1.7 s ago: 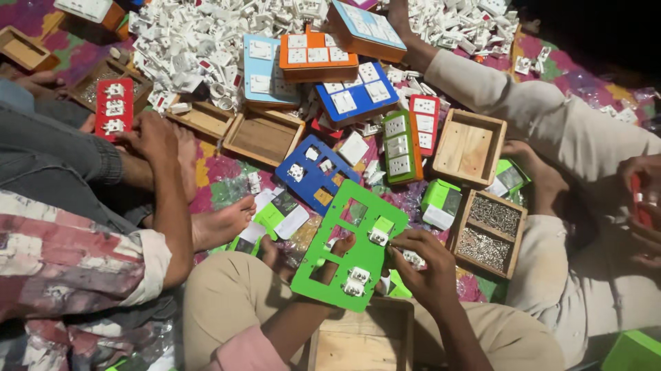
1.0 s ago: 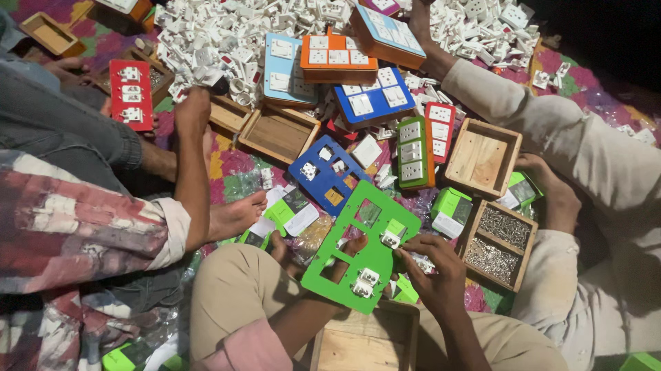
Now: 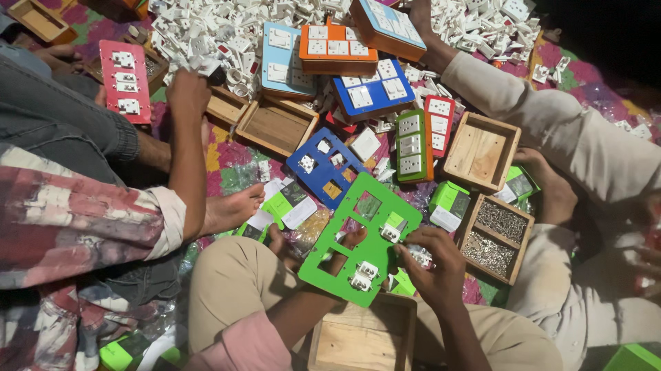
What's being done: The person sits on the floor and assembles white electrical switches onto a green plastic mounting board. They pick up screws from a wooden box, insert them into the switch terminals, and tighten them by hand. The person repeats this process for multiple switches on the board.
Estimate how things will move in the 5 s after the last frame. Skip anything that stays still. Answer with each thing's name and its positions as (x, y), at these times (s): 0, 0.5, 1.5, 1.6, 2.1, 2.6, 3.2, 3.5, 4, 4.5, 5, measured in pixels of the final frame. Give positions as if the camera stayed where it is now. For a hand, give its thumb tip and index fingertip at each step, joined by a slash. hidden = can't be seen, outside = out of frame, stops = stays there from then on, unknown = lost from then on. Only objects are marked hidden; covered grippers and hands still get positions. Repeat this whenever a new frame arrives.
left hand: (358, 230)/(387, 235) (358, 227)/(386, 233) (355, 234)/(384, 240) (356, 234)/(385, 240) (351, 235)/(380, 241) (355, 231)/(383, 239) (343, 228)/(374, 239) (343, 230)/(375, 243) (342, 233)/(375, 245) (340, 230)/(372, 243) (369, 252)/(380, 234)
right hand: (399, 248)/(407, 239) (406, 247)/(414, 238) (405, 249)/(411, 237) (404, 250)/(411, 238) (404, 248)/(415, 241) (399, 250)/(408, 235) (386, 258)/(400, 245) (386, 258)/(401, 245) (385, 262)/(398, 241) (383, 259)/(395, 241) (420, 249)/(422, 241)

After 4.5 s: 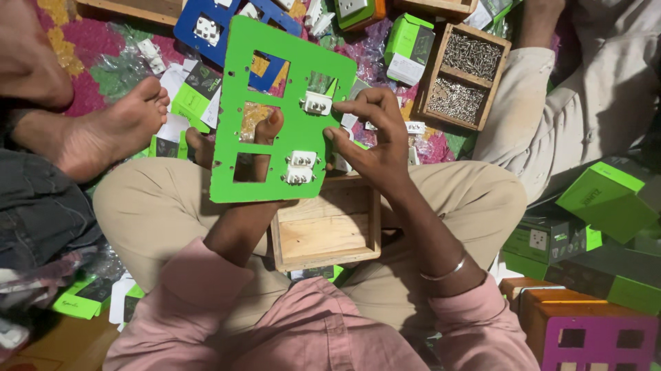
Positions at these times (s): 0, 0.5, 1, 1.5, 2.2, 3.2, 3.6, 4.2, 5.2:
green plastic mounting board: (282, 113) (297, 129) (326, 89) (296, 80) (250, 67) (291, 74) (316, 91) (325, 97) (326, 103)
white rocker switch: hidden hidden hidden hidden (399, 112) (404, 114) (406, 110) (399, 111) (387, 105)
left hand: (271, 111)/(317, 116) (310, 130)/(323, 103) (302, 123)/(247, 53) (289, 122)/(289, 84) (262, 106)/(263, 66) (305, 128)/(321, 110) (321, 145)/(323, 103) (332, 155)/(334, 117) (323, 152)/(341, 131)
right hand: (329, 134)/(339, 108) (369, 112)/(372, 101) (405, 97)/(401, 96) (383, 101)/(374, 89) (406, 124)/(411, 115) (416, 122)/(415, 87) (415, 110)/(417, 87) (411, 109)/(412, 90) (406, 99)/(399, 96)

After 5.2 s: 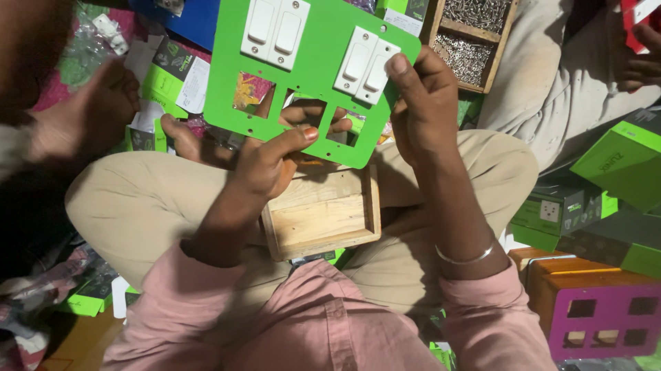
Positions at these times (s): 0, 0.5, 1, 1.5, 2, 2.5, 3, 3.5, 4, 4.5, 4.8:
green plastic mounting board: (308, 74) (306, 73) (306, 79) (300, 83) (290, 79) (266, 63) (287, 56) (286, 54) (284, 57) (292, 66) (295, 69)
white rocker switch: (378, 72) (376, 71) (378, 82) (382, 84) (365, 84) (340, 63) (351, 54) (349, 54) (355, 68) (367, 84) (370, 88)
small metal screw: hidden hidden hidden hidden hidden hidden hidden hidden (430, 28) (440, 41) (413, 54)
left hand: (310, 131)/(329, 105) (311, 131)/(314, 78) (298, 136)/(300, 75) (313, 148)/(317, 86) (318, 140)/(324, 89) (300, 122)/(296, 66) (310, 109)/(310, 69) (312, 107)/(308, 62) (312, 122)/(315, 72) (317, 135)/(325, 88) (318, 138)/(325, 93)
right hand: (399, 63)/(392, 59) (394, 62)/(407, 30) (405, 79)/(397, 38) (372, 116)/(390, 45) (354, 112)/(371, 48) (488, 8)/(493, 8) (464, 9)/(485, 5) outside (443, 19)/(440, 7) (438, 49)/(444, 25) (420, 65)/(420, 48)

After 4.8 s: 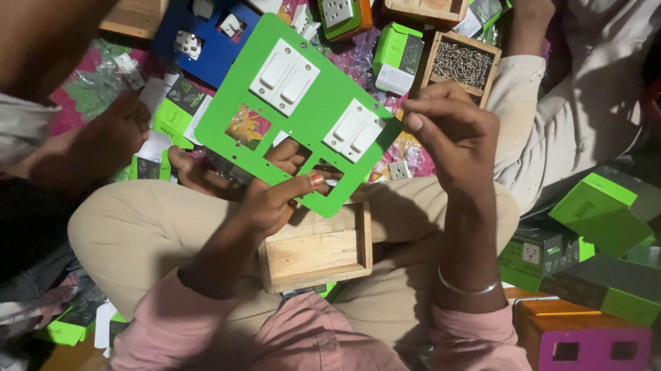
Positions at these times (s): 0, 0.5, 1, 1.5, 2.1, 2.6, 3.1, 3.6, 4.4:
green plastic mounting board: (297, 115) (296, 115) (297, 116) (286, 111) (282, 107) (286, 107) (285, 107) (291, 111) (290, 113)
white rocker switch: (365, 136) (369, 138) (370, 140) (353, 130) (348, 126) (354, 124) (351, 118) (359, 118) (359, 118)
small metal screw: (404, 111) (380, 126) (380, 125) hidden hidden hidden hidden hidden hidden
left hand: (315, 179)/(323, 137) (319, 181)/(329, 138) (322, 180)/(331, 139) (307, 174)/(316, 131) (303, 172)/(308, 126) (309, 171)/(315, 126) (311, 165)/(313, 117) (318, 166)/(322, 125) (320, 166)/(323, 124)
right hand: (410, 121)/(410, 107) (387, 134)/(388, 120) (382, 132)/(384, 119) (476, 54)/(473, 61) (460, 68)/(464, 65) (481, 48)/(490, 43) (365, 142)/(364, 129) (350, 148)/(350, 134) (353, 150)/(352, 137)

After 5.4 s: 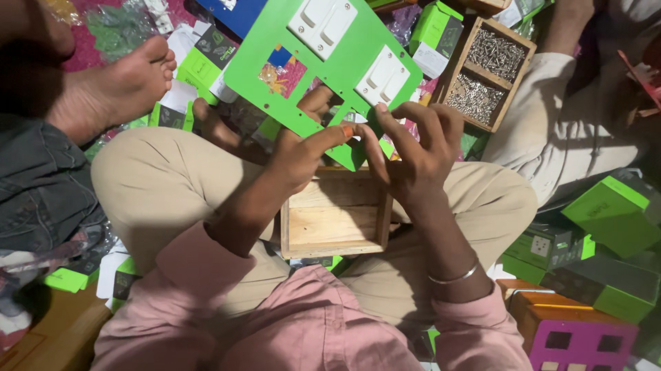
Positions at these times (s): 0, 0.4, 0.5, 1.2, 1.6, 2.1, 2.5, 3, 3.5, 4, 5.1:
green plastic mounting board: (322, 70) (322, 70) (318, 66) (363, 47) (366, 45) (363, 52) (381, 63) (379, 83) (379, 97) (338, 87) (334, 83)
white rocker switch: (393, 85) (393, 83) (390, 79) (407, 81) (374, 82) (363, 87) (375, 88) (345, 82) (337, 90) (299, 80) (298, 76)
left hand: (348, 132)/(355, 88) (348, 132)/(352, 85) (345, 128)/(350, 82) (311, 108)/(299, 46) (346, 117)/(378, 92) (354, 110)/(376, 88) (358, 109)/(384, 88) (341, 101)/(340, 65) (315, 84)/(328, 69) (282, 66)/(295, 57) (278, 60)/(296, 55)
right hand: (367, 126)/(382, 109) (361, 128)/(380, 109) (372, 125)/(386, 106) (430, 101)/(427, 84) (379, 112)/(394, 101) (364, 118)/(382, 110) (372, 114)/(395, 106) (464, 86)/(500, 62) (437, 83)/(432, 65) (478, 65)/(485, 59) (455, 86)/(467, 85)

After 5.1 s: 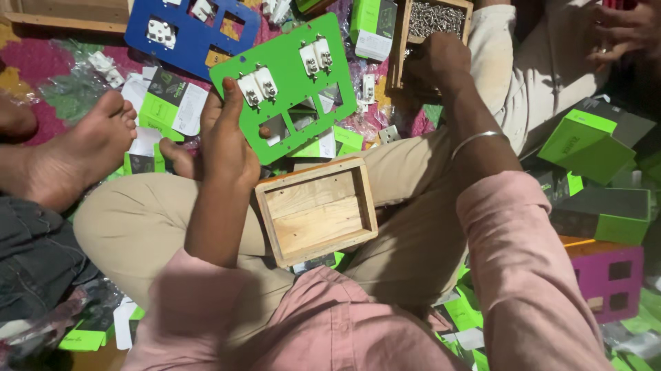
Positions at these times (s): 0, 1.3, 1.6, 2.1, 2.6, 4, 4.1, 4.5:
green plastic mounting board: (286, 89) (323, 93) (325, 91) (315, 107) (317, 116) (327, 151) stops
white rocker switch: (250, 91) hidden hidden hidden hidden (307, 122) stops
left hand: (226, 81)/(243, 72) (286, 104)/(290, 86) (287, 104)/(295, 89) (287, 102)/(290, 89) (284, 92)/(292, 83) (297, 106)/(309, 113) stops
right hand: (411, 61)/(422, 56) (303, 103)/(302, 81) (302, 99)/(301, 79) (301, 105)/(302, 92) (304, 99)/(298, 85) (314, 103)/(310, 95) stops

